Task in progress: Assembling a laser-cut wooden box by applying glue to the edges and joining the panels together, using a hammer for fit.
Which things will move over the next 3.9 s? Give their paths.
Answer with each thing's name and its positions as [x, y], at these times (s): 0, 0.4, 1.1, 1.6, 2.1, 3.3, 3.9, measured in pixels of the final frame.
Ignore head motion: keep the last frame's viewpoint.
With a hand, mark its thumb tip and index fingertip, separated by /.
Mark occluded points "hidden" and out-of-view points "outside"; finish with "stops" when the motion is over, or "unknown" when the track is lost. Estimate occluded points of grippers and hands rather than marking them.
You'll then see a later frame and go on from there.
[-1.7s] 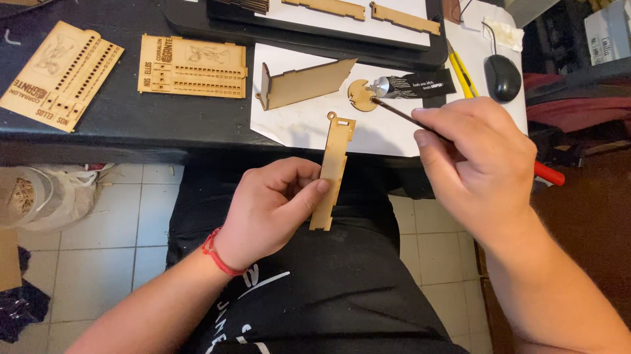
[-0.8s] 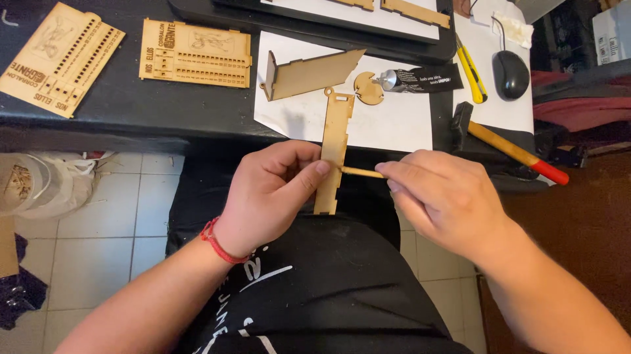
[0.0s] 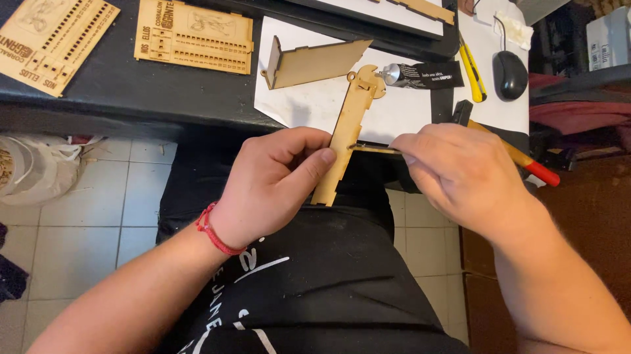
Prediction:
narrow wooden side panel with ring: [343, 143] [347, 139] [352, 138] [355, 140] [355, 141] [360, 125] [357, 123]
thin wooden glue stick: [383, 149] [377, 172] [395, 141] [398, 145] [377, 180] [378, 191] [378, 188]
left hand: [329, 152]/[329, 164] [334, 148]/[325, 166] [341, 149]/[341, 158] [342, 148]/[344, 163] [343, 150]/[344, 163] [345, 140]/[344, 152] [345, 134]/[345, 146]
right hand: [416, 149]/[398, 145] [406, 169]/[390, 164] [422, 145]/[406, 144] [421, 149]/[408, 148] [395, 184]/[379, 175] [404, 198]/[391, 184] [411, 193]/[396, 187]

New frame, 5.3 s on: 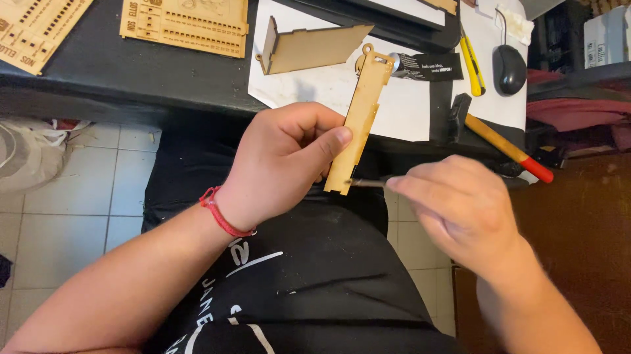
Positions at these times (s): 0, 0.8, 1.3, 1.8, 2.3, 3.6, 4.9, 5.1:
narrow wooden side panel with ring: [360, 122] [372, 144] [375, 151] [368, 153] [368, 154] [373, 170] stops
thin wooden glue stick: [376, 184] [383, 189] [372, 205] [391, 195] [387, 196] [426, 155] [456, 134] [446, 143]
left hand: [347, 131]/[344, 149] [358, 150]/[370, 158] [361, 155]/[373, 160] [356, 159]/[352, 176] [357, 161]/[350, 180] [360, 172]/[362, 185] [361, 178]/[361, 184] [358, 176]/[360, 179]
right hand: [417, 182]/[393, 184] [408, 191]/[395, 184] [395, 211]/[378, 199] [422, 202]/[405, 191] [416, 202]/[403, 193] [452, 159]/[446, 156] [480, 139]/[474, 135] [476, 151]/[467, 146]

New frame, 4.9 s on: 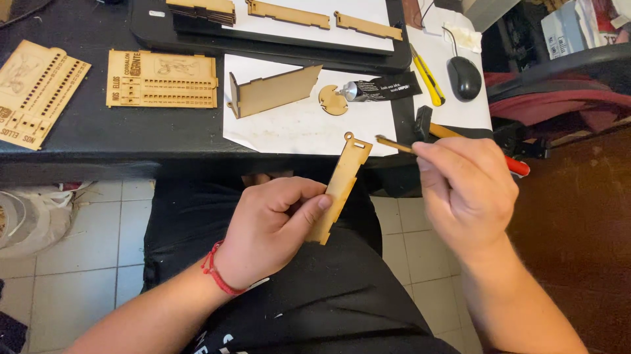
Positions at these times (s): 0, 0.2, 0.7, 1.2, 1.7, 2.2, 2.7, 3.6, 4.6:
narrow wooden side panel with ring: [340, 189] [337, 189] [340, 191] [341, 191] [340, 202] [331, 200] [230, 137] [265, 102] [354, 44]
thin wooden glue stick: [403, 148] [397, 156] [387, 173] [389, 172] [384, 182] [415, 146] [351, 114] [353, 106] [355, 95]
left hand: [327, 198]/[330, 204] [325, 197]/[329, 199] [327, 196]/[328, 206] [328, 198]/[327, 206] [329, 204]/[339, 208] [321, 203]/[326, 205] [235, 160]/[234, 150] [258, 121]/[256, 115] [328, 53]/[333, 54]
right hand: [425, 149]/[418, 147] [424, 160]/[414, 157] [410, 174]/[400, 170] [416, 173]/[404, 172] [407, 187]/[398, 178] [431, 153]/[427, 147] [366, 124]/[360, 116] [379, 117]/[372, 116] [360, 95]/[355, 66]

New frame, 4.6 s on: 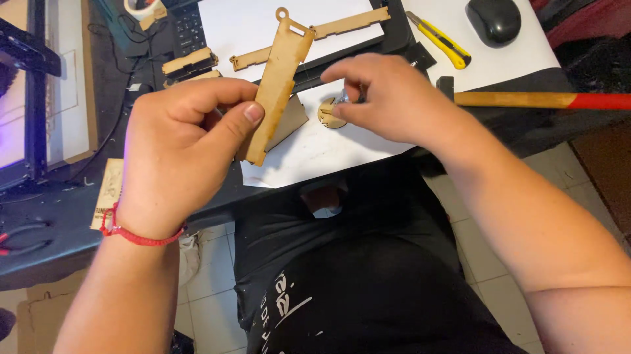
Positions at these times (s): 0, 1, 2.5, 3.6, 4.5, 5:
narrow wooden side panel with ring: [277, 88] [276, 89] [284, 99] [277, 99] [250, 126] [233, 127]
thin wooden glue stick: [333, 111] [357, 117] [353, 111] [379, 76] [368, 113] [366, 115]
left hand: [254, 109]/[262, 107] [255, 104]/[267, 100] [265, 109]/[273, 104] [252, 112]/[262, 112] [240, 143]/[241, 146] [230, 150]/[229, 140]
right hand: [337, 111]/[324, 84] [379, 118]/[378, 127] [373, 121]/[371, 116] [402, 91]/[401, 87] [384, 117]/[381, 114] [385, 116]/[382, 110]

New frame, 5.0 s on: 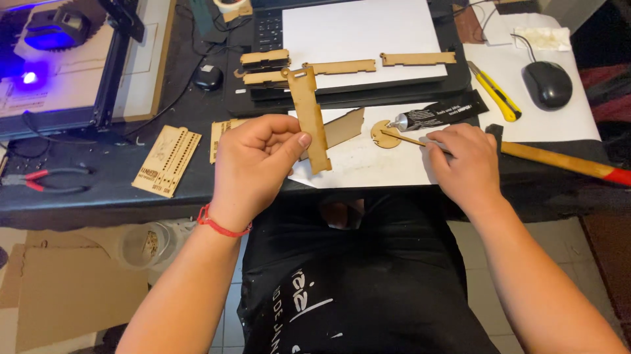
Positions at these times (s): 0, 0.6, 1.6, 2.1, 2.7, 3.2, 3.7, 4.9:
narrow wooden side panel with ring: [310, 118] [335, 202] [333, 116] [334, 119] [410, 95] [408, 102] [401, 158] [396, 197]
partly assembled wooden box: [339, 129] [339, 129] [339, 129] [339, 129] [339, 129] [339, 135] [336, 154] [334, 151]
engraved wooden panel with rows of holes: [223, 138] [223, 138] [223, 138] [223, 138] [223, 138] [223, 138] [223, 138] [255, 153]
left hand: [301, 138]/[301, 129] [339, 177]/[344, 181] [319, 157]/[286, 104] [318, 149]/[294, 110] [240, 158]/[237, 123] [306, 148]/[304, 131] [296, 173]/[311, 165] [265, 181]/[274, 135]
right hand: [430, 145]/[429, 139] [371, 165]/[354, 147] [341, 96]/[345, 105] [338, 103]/[345, 110] [422, 75]/[415, 76] [415, 84]/[412, 82] [420, 146]/[419, 144] [415, 192]/[413, 191]

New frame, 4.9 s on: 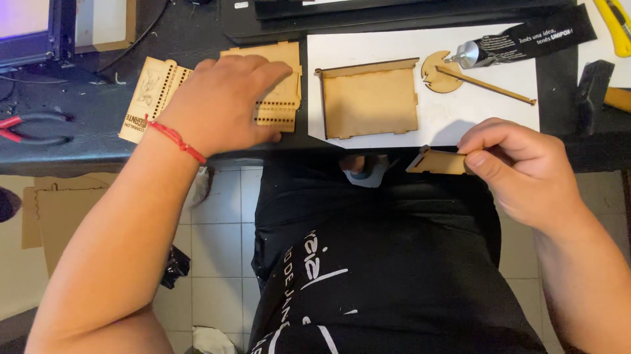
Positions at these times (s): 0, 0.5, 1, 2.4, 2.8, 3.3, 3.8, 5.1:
narrow wooden side panel with ring: [442, 161] [437, 159] [415, 159] [393, 164] [395, 163] [383, 161] [392, 72] [348, 57]
engraved wooden panel with rows of holes: [261, 101] [236, 93] [261, 107] [261, 97] [264, 91] [263, 84] [263, 76] [258, 65]
left hand: [276, 136]/[285, 74] [250, 141]/[242, 41] [241, 141]/[223, 58] [244, 129]/[229, 43] [244, 126]/[231, 39] [239, 112]/[230, 31] [236, 107]/[235, 23] [242, 93]/[239, 39]
right hand: [470, 157]/[465, 154] [465, 152]/[463, 152] [442, 152]/[441, 151] [423, 154]/[421, 153] [424, 154]/[422, 153] [411, 150]/[409, 147] [407, 76]/[408, 71] [361, 55]/[361, 53]

